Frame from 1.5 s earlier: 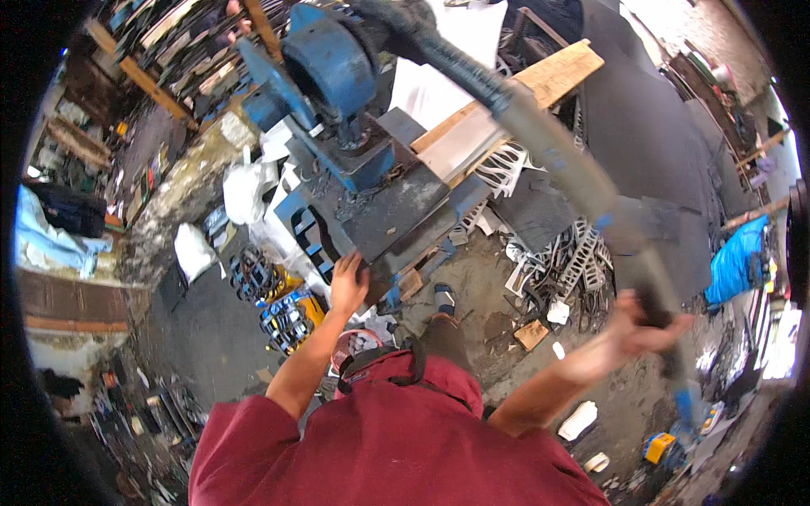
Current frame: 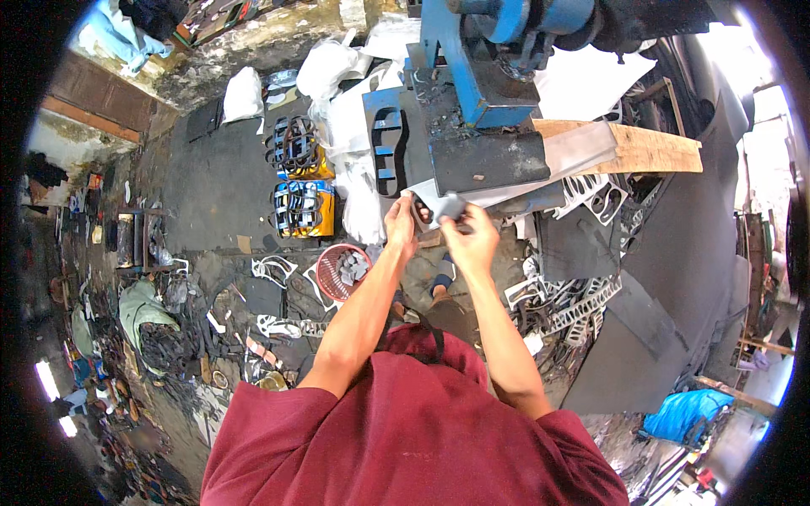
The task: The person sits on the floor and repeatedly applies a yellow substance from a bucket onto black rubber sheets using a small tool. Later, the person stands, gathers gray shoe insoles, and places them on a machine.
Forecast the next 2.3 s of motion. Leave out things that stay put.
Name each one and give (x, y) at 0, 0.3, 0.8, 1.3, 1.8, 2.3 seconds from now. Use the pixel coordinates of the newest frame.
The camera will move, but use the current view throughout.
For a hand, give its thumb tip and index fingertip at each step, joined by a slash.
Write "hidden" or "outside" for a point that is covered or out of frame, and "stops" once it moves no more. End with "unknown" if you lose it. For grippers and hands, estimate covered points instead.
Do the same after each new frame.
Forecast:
small metal cutting die: (449, 209) (436, 254) (385, 262) (375, 274) (439, 208) (439, 204)
left hand: (408, 195)/(412, 201) (446, 247)/(426, 215) (393, 272)/(380, 247) (376, 293)/(360, 253) (426, 203)/(430, 187) (425, 200)/(430, 191)
right hand: (448, 220)/(459, 206) (452, 244)/(448, 240) (389, 267)/(399, 248) (368, 287)/(372, 269) (443, 223)/(454, 209) (445, 222)/(461, 211)

